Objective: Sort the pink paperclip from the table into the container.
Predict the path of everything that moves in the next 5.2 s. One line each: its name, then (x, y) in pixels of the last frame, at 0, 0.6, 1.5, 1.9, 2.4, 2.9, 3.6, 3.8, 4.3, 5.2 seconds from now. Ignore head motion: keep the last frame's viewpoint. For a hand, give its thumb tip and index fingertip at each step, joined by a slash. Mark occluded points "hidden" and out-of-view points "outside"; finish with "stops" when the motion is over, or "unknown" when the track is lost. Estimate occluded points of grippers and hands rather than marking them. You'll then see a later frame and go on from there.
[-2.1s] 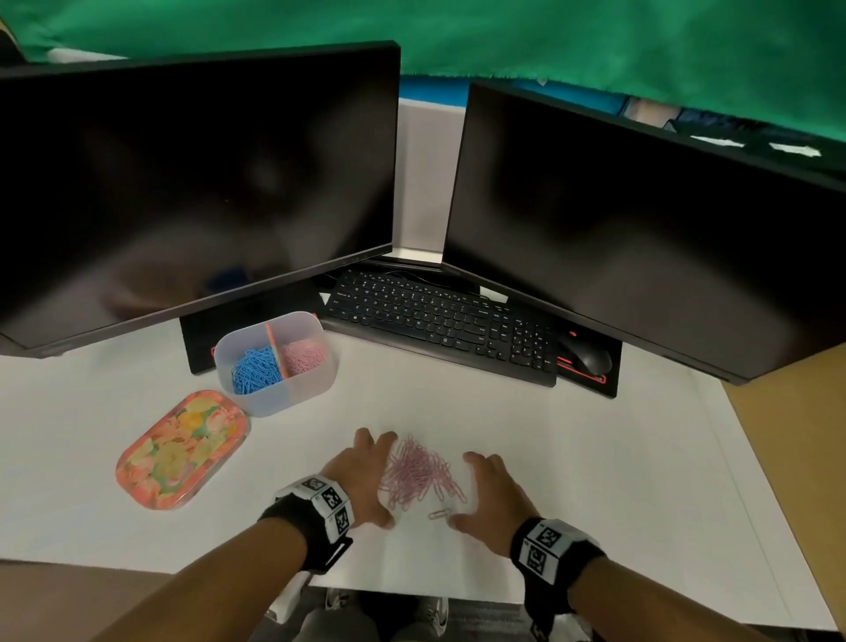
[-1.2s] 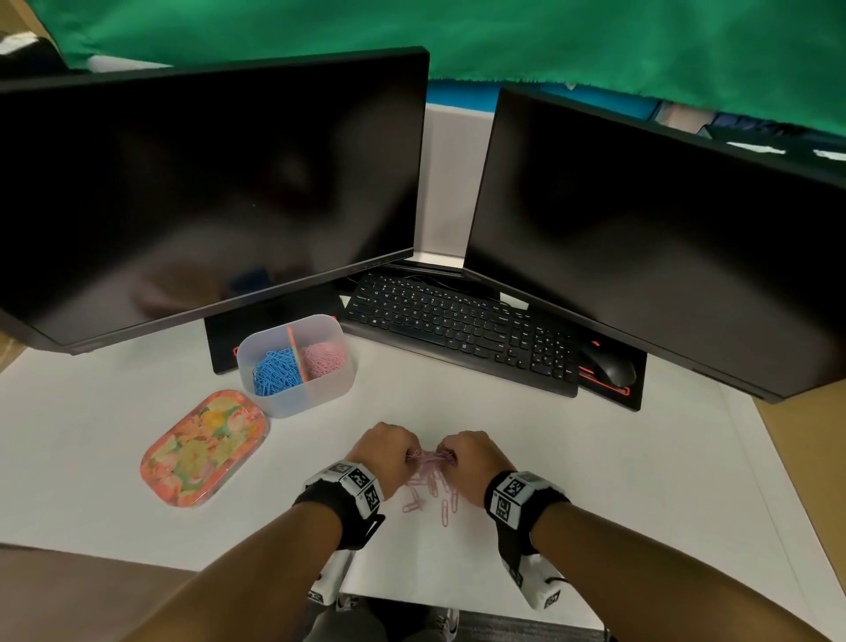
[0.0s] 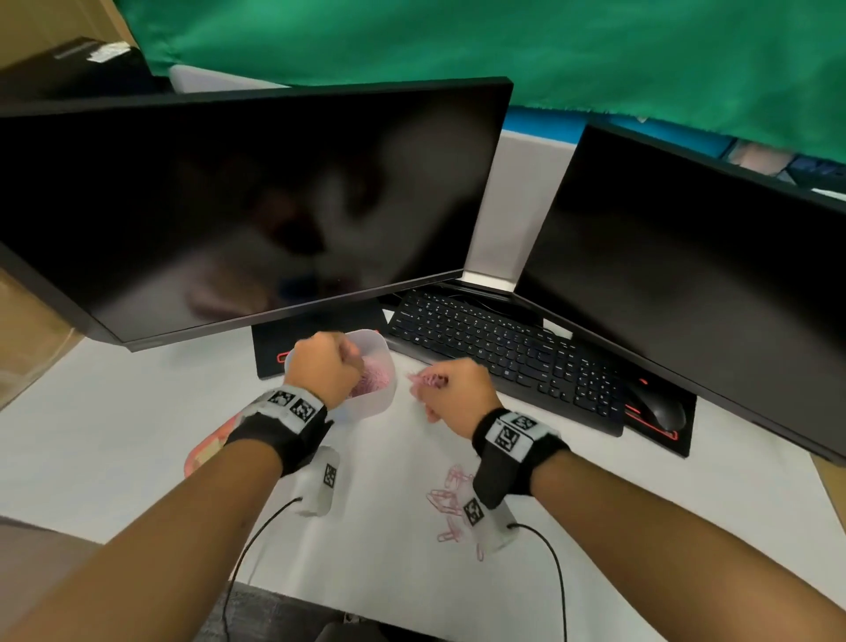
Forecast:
bunch of pink paperclips: (453, 503) (453, 503) (453, 503) (469, 515) (473, 506) (459, 481) (443, 435) (427, 442) (413, 446) (421, 459)
left hand: (352, 353)/(357, 360) (382, 464)/(388, 457) (444, 523)/(457, 469) (451, 528)/(456, 488) (466, 510)/(465, 511) (443, 466)/(453, 476) (441, 420)/(465, 429) (422, 420)/(447, 431) (411, 421)/(435, 434) (421, 433)/(445, 451)
right hand: (423, 389)/(417, 392) (390, 352)/(383, 351) (520, 525)/(515, 485) (486, 520)/(482, 487) (452, 531)/(469, 497) (464, 478)/(467, 486) (445, 433)/(434, 424) (490, 417)/(474, 402) (458, 500)/(439, 465) (479, 531)/(465, 520)

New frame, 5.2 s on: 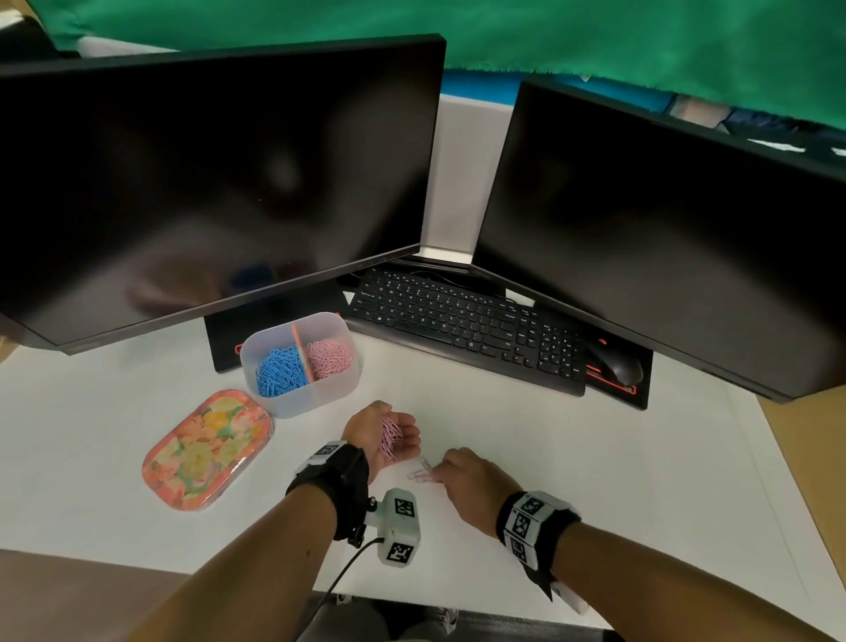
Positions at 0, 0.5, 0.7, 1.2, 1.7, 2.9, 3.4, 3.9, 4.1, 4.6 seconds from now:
bunch of pink paperclips: (390, 437) (394, 444) (395, 443) (400, 441) (332, 356) stops
left hand: (388, 411)/(412, 426) (390, 418)/(417, 433) (391, 418)/(417, 433) (395, 417)/(421, 426) (319, 338)/(344, 338) (389, 478)/(393, 433) (440, 488)/(442, 466) (426, 480)/(430, 462) (421, 481)/(429, 453) (373, 386)/(371, 380)
right hand: (452, 500)/(437, 491) (450, 441)/(439, 436) (451, 442)/(439, 435) (433, 415)/(415, 417) (444, 359)/(432, 354) (460, 494)/(426, 463) (463, 515)/(470, 465) (468, 480)/(472, 481) (469, 480)/(470, 473) (467, 474)/(473, 481)

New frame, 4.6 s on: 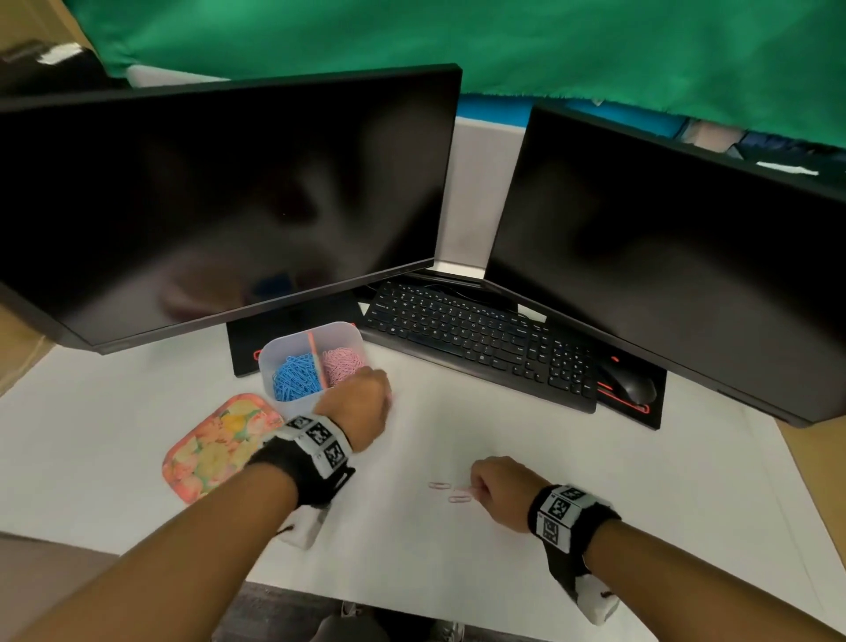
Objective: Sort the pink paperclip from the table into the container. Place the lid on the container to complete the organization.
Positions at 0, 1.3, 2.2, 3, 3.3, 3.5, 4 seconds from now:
orange floral container lid: (222, 446) (222, 446) (222, 446) (222, 446) (243, 438) (249, 436) (267, 363)
left hand: (384, 394)/(382, 389) (425, 462)/(430, 457) (422, 459)/(432, 456) (321, 345)/(321, 341) (263, 425)/(226, 390) (269, 474)/(228, 407) (268, 411)/(244, 332)
right hand: (474, 486)/(480, 493) (454, 412)/(438, 418) (464, 498)/(455, 498) (440, 470)/(419, 462) (362, 358)/(350, 358) (340, 353)/(335, 350) (363, 338)/(355, 330)

